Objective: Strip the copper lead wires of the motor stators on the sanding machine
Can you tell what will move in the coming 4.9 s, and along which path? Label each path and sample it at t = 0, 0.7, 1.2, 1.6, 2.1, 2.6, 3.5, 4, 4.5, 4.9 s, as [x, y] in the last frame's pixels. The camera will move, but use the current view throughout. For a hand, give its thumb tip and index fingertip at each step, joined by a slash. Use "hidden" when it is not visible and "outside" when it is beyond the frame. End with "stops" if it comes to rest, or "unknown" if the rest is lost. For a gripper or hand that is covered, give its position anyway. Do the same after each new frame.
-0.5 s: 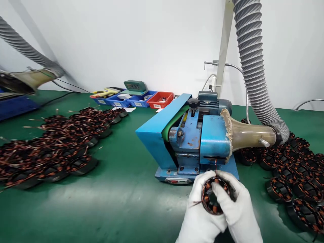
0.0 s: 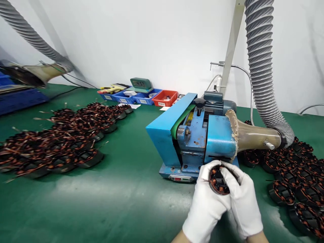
black stator with copper windings: [221, 180] [222, 177] [224, 235] [227, 231] [226, 231] [216, 191] [218, 194] [221, 190] [226, 233] [220, 227]
left hand: [228, 180]/[218, 169] [238, 190]/[221, 167] [223, 226]/[217, 201] unknown
right hand: [222, 173]/[217, 170] [224, 169]/[218, 168] [228, 228]/[227, 216] [237, 215]/[239, 198] [222, 199]/[223, 196] [213, 182]/[210, 173] [219, 185]/[213, 177] [221, 180]/[216, 176] [224, 229]/[231, 225] [265, 191]/[254, 192]

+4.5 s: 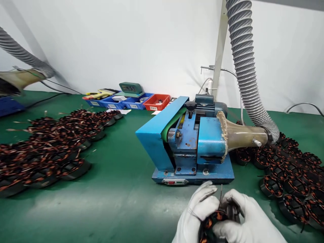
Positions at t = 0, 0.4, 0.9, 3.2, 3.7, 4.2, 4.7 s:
black stator with copper windings: [218, 228] [213, 224] [210, 218] [19, 195] hidden hidden hidden
black stator with copper windings: [271, 187] [271, 187] [271, 187] [271, 187] [271, 187] [278, 205] [223, 232]
left hand: [211, 203]/[213, 197] [212, 199]/[213, 195] [224, 221]/[209, 189] [54, 176]/[25, 183] unknown
right hand: [216, 225]/[223, 220] [250, 184]/[242, 187] [223, 179]/[220, 174] [129, 210]/[128, 201] [211, 216]/[207, 216] [262, 194]/[264, 187] [234, 222]/[232, 219]

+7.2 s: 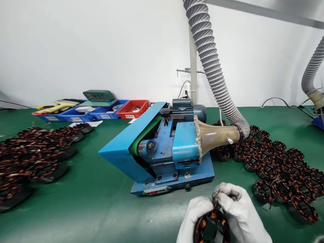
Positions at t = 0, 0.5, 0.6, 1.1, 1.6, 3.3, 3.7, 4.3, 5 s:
black stator with copper windings: [212, 231] [209, 230] [207, 231] [190, 202] [186, 182] [188, 221] [183, 237] [185, 202] [187, 180]
right hand: [216, 198]/[220, 203] [211, 199]/[212, 206] [211, 203]/[212, 195] [194, 192]/[189, 184] [191, 174]/[186, 176] [192, 208]/[191, 194] [192, 223]/[180, 199] [216, 174]/[210, 182] [189, 174]/[185, 170]

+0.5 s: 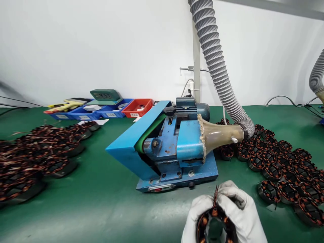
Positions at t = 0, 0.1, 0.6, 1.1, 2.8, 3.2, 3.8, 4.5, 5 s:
black stator with copper windings: [215, 229] [213, 230] [194, 200] [191, 180] [193, 219] [189, 235] [190, 199] [191, 178] [194, 204]
right hand: [216, 198]/[216, 204] [216, 201]/[217, 194] [198, 190]/[193, 182] [195, 172]/[190, 174] [197, 206]/[195, 192] [197, 221]/[185, 197] [221, 173]/[215, 180] [194, 172]/[189, 168] [199, 195]/[195, 184]

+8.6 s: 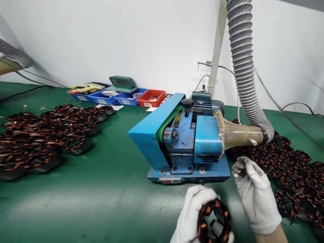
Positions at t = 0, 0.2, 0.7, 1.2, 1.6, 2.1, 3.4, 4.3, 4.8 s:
black stator with copper windings: [214, 222] [208, 194] [210, 176] [208, 178] [216, 212] hidden [210, 177] [212, 212] [211, 224]
left hand: [224, 229]/[216, 194] [218, 200]/[208, 176] [220, 184]/[207, 165] [222, 183]/[208, 163] [224, 226]/[215, 187] unknown
right hand: [243, 166]/[240, 163] [207, 185]/[207, 175] [211, 169]/[207, 164] [209, 166]/[204, 163] [219, 205]/[216, 190] [261, 196]/[250, 182] [211, 167]/[207, 164] [212, 199]/[210, 187] [244, 188]/[238, 184]

